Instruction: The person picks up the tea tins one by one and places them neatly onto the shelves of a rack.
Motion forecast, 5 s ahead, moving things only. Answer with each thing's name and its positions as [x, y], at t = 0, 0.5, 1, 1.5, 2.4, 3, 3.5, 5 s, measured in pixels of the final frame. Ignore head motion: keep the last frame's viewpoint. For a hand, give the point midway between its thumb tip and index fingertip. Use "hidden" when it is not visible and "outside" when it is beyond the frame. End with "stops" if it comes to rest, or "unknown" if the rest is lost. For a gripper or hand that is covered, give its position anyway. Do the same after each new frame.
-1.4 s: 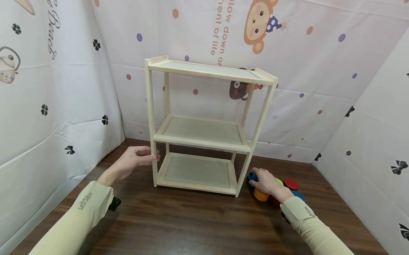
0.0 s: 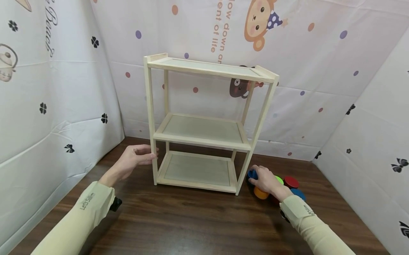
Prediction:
blue round tea tin: [253, 176] [254, 172] [254, 171] [258, 167] [265, 152] [270, 142] [273, 134] [287, 86]
right hand: [252, 176] [254, 171] [254, 169] [258, 163] [266, 149] [271, 138] [275, 128] [293, 74]

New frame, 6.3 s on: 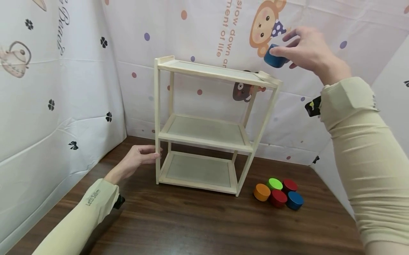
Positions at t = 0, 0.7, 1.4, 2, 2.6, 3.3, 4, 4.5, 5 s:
blue round tea tin: [276, 56] [260, 60] [254, 67] stops
right hand: [282, 42] [264, 45] [257, 54] [256, 55] [257, 53] [273, 55] [285, 65] [287, 80] [287, 91]

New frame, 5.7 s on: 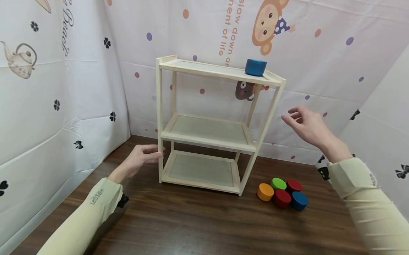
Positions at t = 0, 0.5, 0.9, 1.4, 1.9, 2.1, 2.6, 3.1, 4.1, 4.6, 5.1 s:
right hand: [289, 114] [287, 125] [287, 133] [283, 145] [279, 155] [278, 158] [274, 169] [267, 183] [266, 192] [265, 190] [267, 184]

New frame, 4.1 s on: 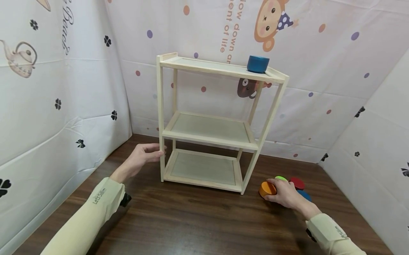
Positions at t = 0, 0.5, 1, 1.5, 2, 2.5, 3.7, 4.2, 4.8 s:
orange round tea tin: [267, 190] [267, 188] [269, 184] [272, 175] [272, 166] [273, 160] [279, 141] [283, 130] [288, 115]
right hand: [268, 191] [268, 189] [270, 183] [273, 174] [272, 166] [275, 159] [281, 139] [286, 127] [290, 112]

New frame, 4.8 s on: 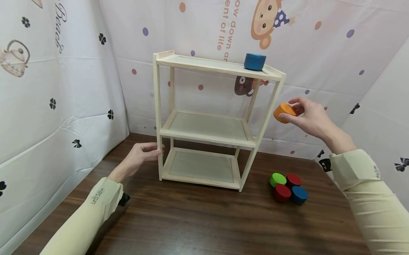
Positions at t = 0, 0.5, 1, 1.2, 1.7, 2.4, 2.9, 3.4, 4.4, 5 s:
orange round tea tin: [284, 113] [288, 105] [289, 98] [290, 95] [295, 85] [300, 68] [294, 56] [281, 52] [265, 61] [263, 63]
right hand: [287, 109] [291, 100] [293, 92] [294, 89] [302, 78] [310, 60] [304, 47] [290, 42] [270, 51] [268, 51]

